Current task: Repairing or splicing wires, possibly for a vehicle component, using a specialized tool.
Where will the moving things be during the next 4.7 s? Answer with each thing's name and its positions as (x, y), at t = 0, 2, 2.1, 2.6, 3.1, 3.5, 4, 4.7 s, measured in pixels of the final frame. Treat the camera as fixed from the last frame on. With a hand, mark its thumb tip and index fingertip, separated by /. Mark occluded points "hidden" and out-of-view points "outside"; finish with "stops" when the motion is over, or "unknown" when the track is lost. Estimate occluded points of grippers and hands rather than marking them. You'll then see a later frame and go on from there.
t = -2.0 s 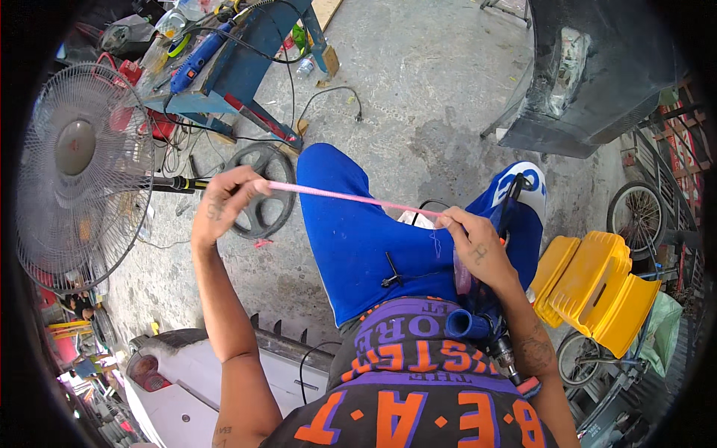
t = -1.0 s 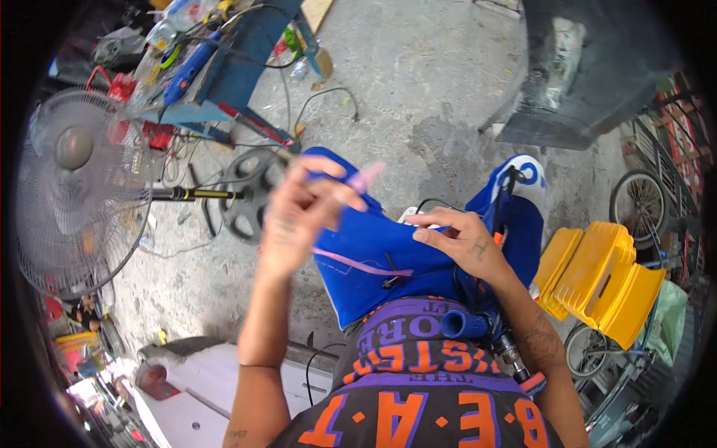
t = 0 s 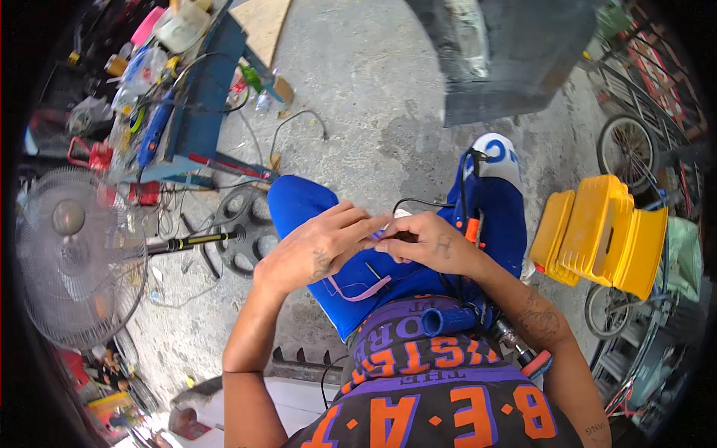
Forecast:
pink plastic string: (356, 293) (369, 231) (376, 228) (367, 211) (376, 212) (369, 205) (380, 207) (379, 197)
left hand: (366, 244)/(387, 213) (374, 224)/(373, 226) (374, 224)/(374, 226) (372, 229)/(371, 229) (376, 223)/(375, 221) (388, 227)/(388, 225) (382, 223)/(380, 218) (382, 224)/(384, 216)
right hand: (380, 246)/(382, 250) (383, 231)/(384, 213) (386, 234)/(384, 216) (386, 235)/(385, 226) (389, 228)/(387, 223) (395, 218)/(394, 213) (395, 216)/(395, 214) (398, 213)/(393, 224)

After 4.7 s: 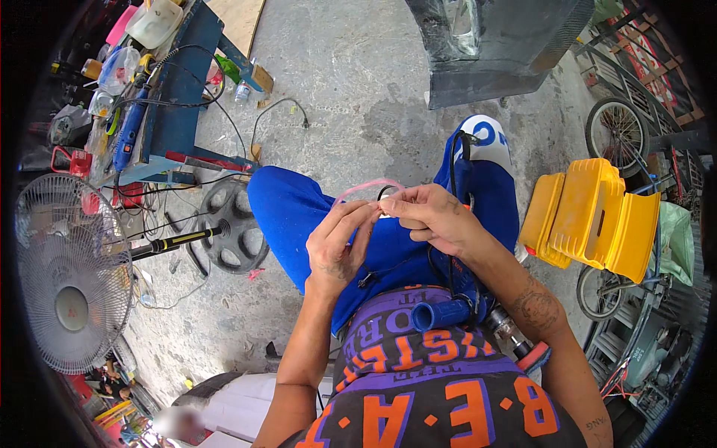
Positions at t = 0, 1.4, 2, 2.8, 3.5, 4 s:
pink plastic string: (367, 186) (369, 201) (362, 212) (285, 346) (349, 268) (340, 256)
black metal chuck key: (367, 278) (367, 278) (367, 278) (367, 278) (358, 257) (344, 255)
left hand: (371, 215)/(373, 206) (347, 253)/(335, 259) (349, 218)/(355, 211) (105, 355)/(105, 339) (365, 270)/(356, 261) (354, 269)/(348, 262)
right hand: (387, 203)/(382, 214) (392, 193)/(389, 202) (379, 212)/(379, 212) (394, 231)/(391, 223) (384, 260)/(382, 257) (384, 251)/(387, 245)

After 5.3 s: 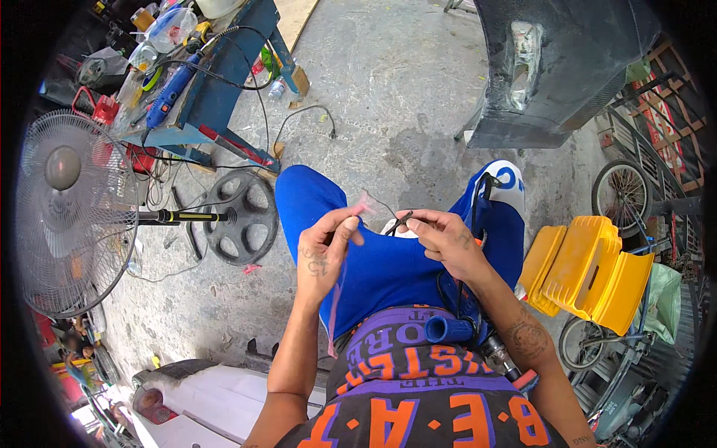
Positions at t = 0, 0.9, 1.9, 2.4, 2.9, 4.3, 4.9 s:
pink plastic string: (341, 269) (394, 233) (340, 277) (401, 226) (395, 221) (395, 224) (380, 241)
black metal chuck key: (400, 222) (396, 217) (392, 246) (401, 238) (404, 240) (403, 236) (401, 242)
left hand: (356, 220)/(361, 216) (393, 229)/(391, 224) (388, 230)/(388, 232) (397, 215)/(389, 214) (399, 221)/(396, 217) (386, 222)/(382, 218) (378, 214)/(377, 214)
right hand: (411, 223)/(399, 219) (412, 228)/(407, 220) (400, 245)/(402, 250) (403, 242)/(406, 235) (405, 238)/(405, 233) (404, 234)/(408, 225) (401, 240)/(398, 237)

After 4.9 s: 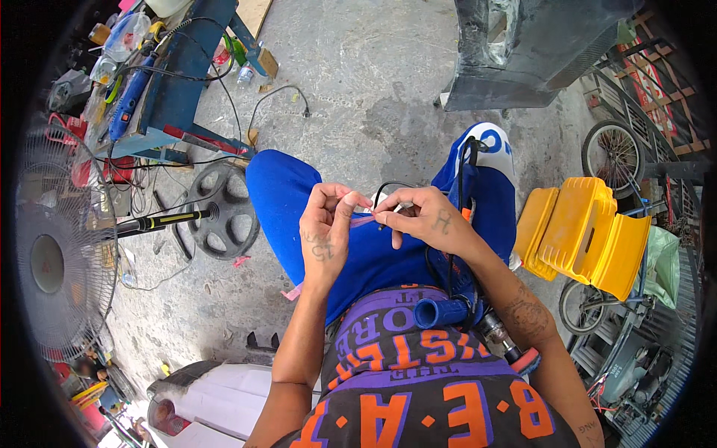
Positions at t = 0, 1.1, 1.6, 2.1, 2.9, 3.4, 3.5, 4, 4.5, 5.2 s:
pink plastic string: (358, 221) (294, 249) (300, 250) (301, 256) (308, 263) (307, 269) (306, 270) (307, 270) (354, 235) (359, 236)
black metal chuck key: (381, 221) (386, 222) (382, 223) (382, 217) (378, 210) (376, 204) (375, 206) (375, 218) (381, 221) (373, 228)
left hand: (352, 192)/(351, 192) (367, 215)/(368, 209) (372, 213)/(368, 206) (375, 217)/(377, 212) (376, 217)/(378, 207) (375, 221)/(379, 213) (375, 221)/(379, 215) (371, 216)/(375, 217) (357, 240)/(343, 226) (339, 246)/(337, 254)
right hand: (381, 217)/(378, 215) (384, 218)/(381, 219) (386, 217)/(383, 217) (387, 212)/(384, 204) (386, 213)/(382, 208) (387, 223)/(389, 218) (387, 224)/(390, 219) (389, 217)/(383, 213) (390, 214)/(387, 214) (391, 223)/(394, 223)

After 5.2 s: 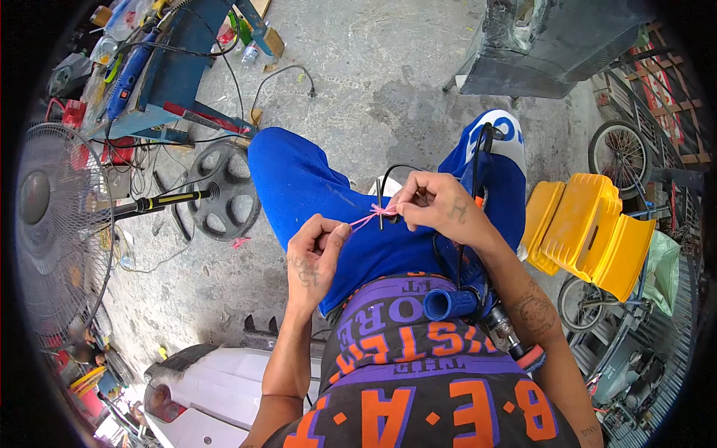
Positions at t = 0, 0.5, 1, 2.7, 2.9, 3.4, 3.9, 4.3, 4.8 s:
pink plastic string: (365, 218) (349, 226) (367, 229) (382, 212) (381, 205) (366, 200) (379, 212) (376, 208) (371, 158)
black metal chuck key: (381, 211) (375, 216) (384, 210) (396, 188) (412, 192) (380, 182) (382, 194) (384, 205) (385, 181)
left hand: (344, 229)/(342, 237) (331, 223)/(322, 241) (379, 226)/(383, 216) (369, 224)/(365, 224) (367, 213)/(362, 211) (355, 209)/(352, 212) (361, 226)/(359, 222) (380, 185)/(384, 176) (370, 200)/(375, 182)
right hand: (400, 207)/(403, 207) (400, 217)/(406, 213) (399, 206)/(398, 206) (400, 181)/(402, 184) (406, 174)/(409, 184) (411, 179)/(397, 168) (390, 197)/(387, 192) (387, 208)/(386, 207) (405, 175)/(397, 185)

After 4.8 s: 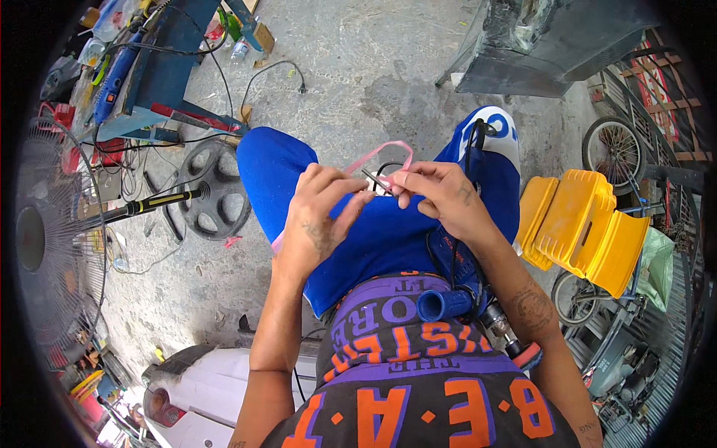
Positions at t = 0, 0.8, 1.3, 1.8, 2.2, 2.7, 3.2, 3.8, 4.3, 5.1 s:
pink plastic string: (364, 159) (339, 164) (315, 177) (320, 186) (414, 248) (409, 225) (367, 226) (340, 180) (264, 203) (264, 232)
black metal chuck key: (379, 183) (395, 194) (396, 198) (406, 200) (427, 188) (381, 186) (369, 215) (414, 228) hidden hidden
left hand: (364, 202)/(368, 184) (385, 201)/(386, 191) (376, 194)/(381, 181) (384, 232)/(374, 172) (396, 228)/(404, 197) (373, 212)/(369, 209) (313, 190)/(310, 192) (281, 201)/(296, 207) (155, 184)/(159, 200) (115, 269)/(120, 273)
right hand: (399, 177)/(391, 186) (396, 187)/(395, 189) (408, 205)/(407, 192) (415, 192)/(415, 185) (422, 229)/(424, 226) (425, 223)/(432, 225) (409, 222)/(412, 226) (412, 180)/(411, 175) (414, 206)/(399, 216) (388, 190)/(385, 201)

